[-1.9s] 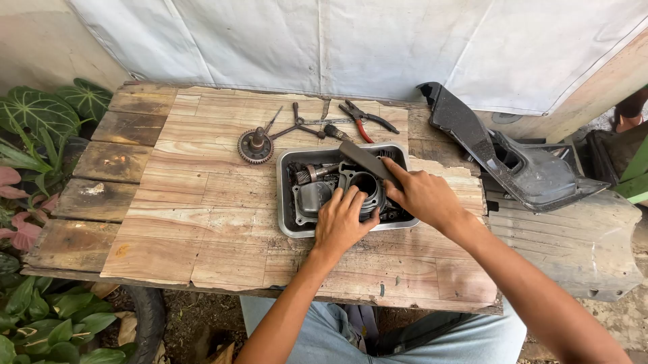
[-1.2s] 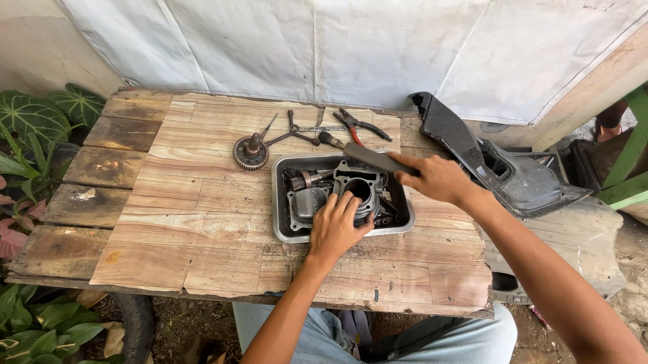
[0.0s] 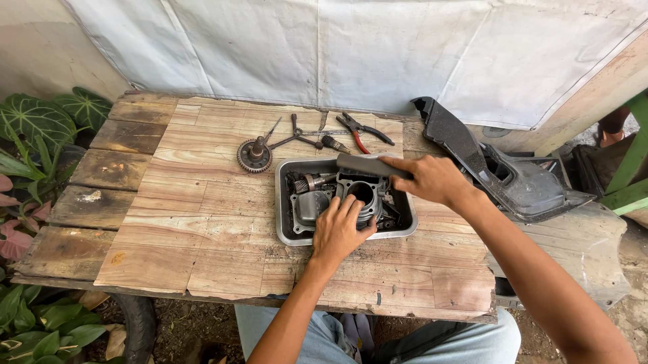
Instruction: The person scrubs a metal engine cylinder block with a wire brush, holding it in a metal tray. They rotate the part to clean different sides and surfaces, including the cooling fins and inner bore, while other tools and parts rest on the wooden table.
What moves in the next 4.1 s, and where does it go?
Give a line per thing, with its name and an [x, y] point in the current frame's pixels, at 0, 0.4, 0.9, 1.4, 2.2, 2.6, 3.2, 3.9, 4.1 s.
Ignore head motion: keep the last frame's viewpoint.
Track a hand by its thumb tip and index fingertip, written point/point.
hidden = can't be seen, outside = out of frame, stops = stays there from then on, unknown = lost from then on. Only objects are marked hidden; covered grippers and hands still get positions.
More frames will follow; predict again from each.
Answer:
long flat metal file: [381, 168] [381, 172] [379, 170] [368, 167] [359, 166] [349, 175] [349, 174] [357, 166] [349, 171]
right hand: [391, 178]/[385, 162] [393, 182]/[383, 165] [392, 182]/[381, 163] [376, 177]/[367, 159] [370, 176]/[357, 160] [358, 173]/[353, 163] [357, 170]/[353, 161] [362, 158]/[359, 153] [353, 160]/[351, 155]

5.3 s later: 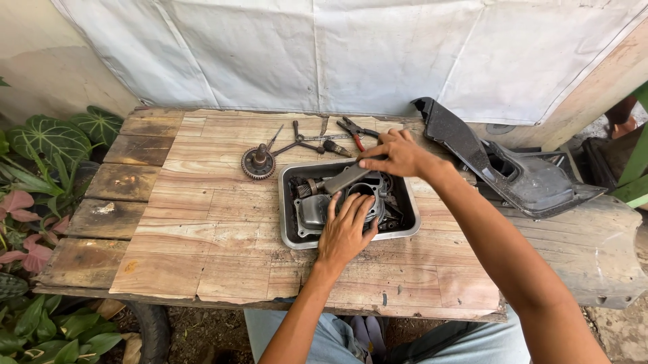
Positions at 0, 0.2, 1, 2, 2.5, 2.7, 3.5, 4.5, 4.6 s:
long flat metal file: [357, 170] [363, 161] [355, 170] [359, 162] [354, 168] [357, 162] [397, 193] [389, 226] [388, 231]
left hand: [374, 217]/[373, 196] [376, 216]/[371, 197] [380, 214]/[369, 200] [379, 214]/[370, 199] [382, 214]/[372, 200] [380, 213]/[371, 199] [380, 216]/[371, 201] [361, 214]/[364, 207] [356, 211]/[364, 203]
right hand: [359, 164]/[363, 155] [367, 158]/[370, 147] [353, 165]/[359, 155] [361, 157]/[368, 147] [352, 165]/[360, 154] [355, 160]/[362, 151] [398, 225]/[408, 191] [386, 244]/[394, 222] [385, 256]/[390, 231]

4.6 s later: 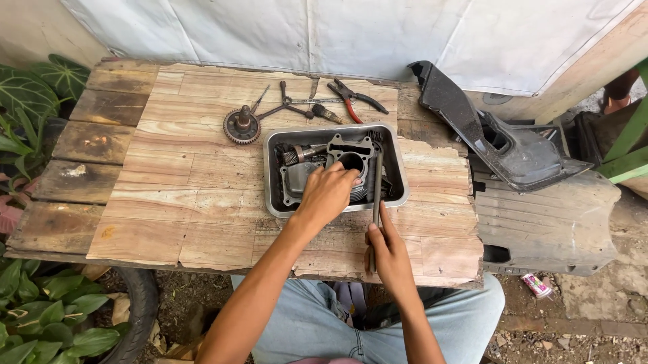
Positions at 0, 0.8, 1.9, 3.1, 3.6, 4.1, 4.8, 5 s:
long flat metal file: [377, 203] [385, 202] [368, 209] [346, 175] [345, 175] [345, 173] [348, 181] [345, 166]
left hand: [345, 181]/[354, 174] [337, 187]/[337, 173] [333, 179]/[326, 174] [350, 203]/[327, 136] [344, 200]/[323, 135] stops
right hand: [373, 228]/[379, 203] [376, 235]/[395, 206] [362, 248]/[378, 215] [343, 209]/[354, 178] [340, 207]/[351, 175] [342, 208]/[354, 177] [346, 214]/[356, 182] [342, 199]/[353, 165]

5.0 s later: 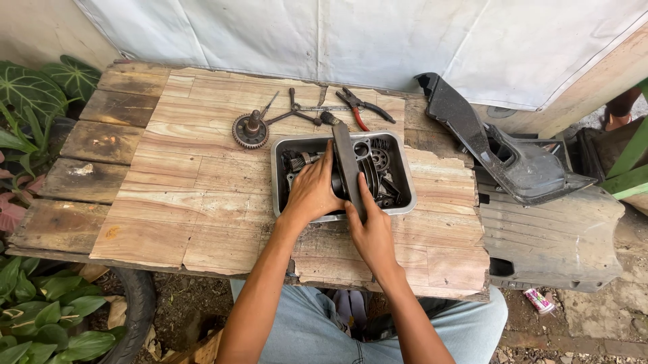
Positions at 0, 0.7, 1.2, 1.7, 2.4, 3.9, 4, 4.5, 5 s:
long flat metal file: [351, 174] [356, 165] [357, 173] [365, 201] [364, 187] [376, 197] [374, 197] [378, 203] [376, 185]
left hand: [348, 204]/[328, 140] [357, 198]/[334, 137] [363, 205]/[333, 133] [357, 200]/[329, 136] [359, 204]/[325, 140] [363, 203]/[328, 135] [364, 202]/[328, 135] [360, 197]/[330, 134] [364, 193]/[330, 133]
right hand: [348, 206]/[359, 173] [351, 196]/[365, 163] [352, 204]/[365, 172] [360, 233]/[371, 201] [365, 213]/[374, 183] [371, 232]/[385, 202] [371, 230]/[383, 200] [375, 233]/[384, 203] [373, 215]/[382, 185]

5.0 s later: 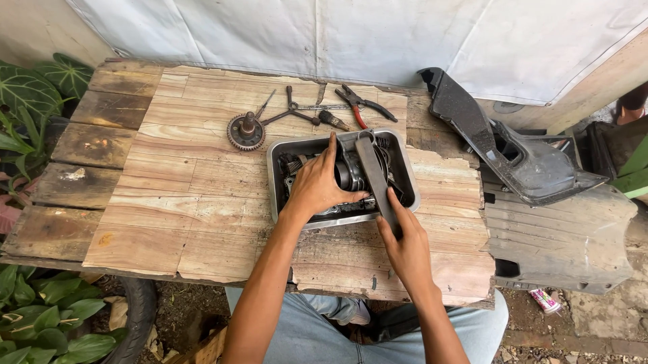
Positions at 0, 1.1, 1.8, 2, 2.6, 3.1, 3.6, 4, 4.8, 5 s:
long flat metal file: [380, 188] [383, 151] [387, 163] [383, 156] [382, 149] [391, 182] [379, 150] [373, 145] [370, 144] [387, 158]
right hand: [377, 220]/[386, 188] [379, 180]/[395, 152] [384, 186]/[393, 158] [382, 179]/[390, 152] [386, 169]/[388, 144] [394, 207]/[396, 179] [387, 174]/[386, 149] [384, 166]/[383, 141] [379, 165]/[376, 138] [395, 180]/[392, 153]

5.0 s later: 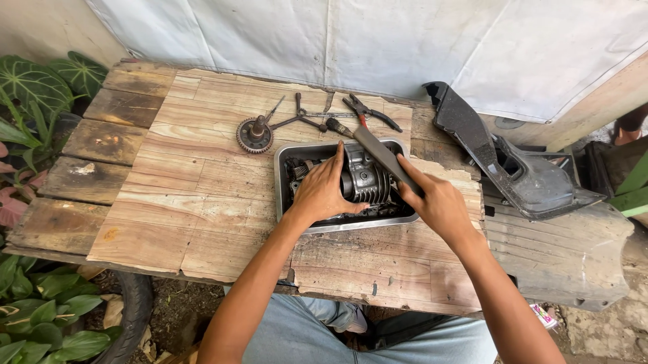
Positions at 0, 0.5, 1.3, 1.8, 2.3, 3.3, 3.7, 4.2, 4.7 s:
long flat metal file: [392, 165] [376, 154] [387, 149] [381, 151] [395, 177] [390, 149] [388, 171] [385, 181] [375, 149]
left hand: [366, 207]/[340, 141] [365, 205]/[339, 140] [366, 204]/[339, 139] [366, 206]/[340, 142] [367, 204]/[338, 141] [366, 202]/[342, 156] [370, 205]/[346, 150] [369, 204]/[346, 152] [366, 204]/[338, 138]
right hand: [399, 186]/[396, 160] [387, 178]/[385, 150] [394, 173]/[393, 146] [388, 174]/[387, 147] [400, 202]/[402, 173] [387, 165]/[397, 145] [381, 193]/[395, 168] [379, 206]/[392, 178] [367, 167]/[377, 144]

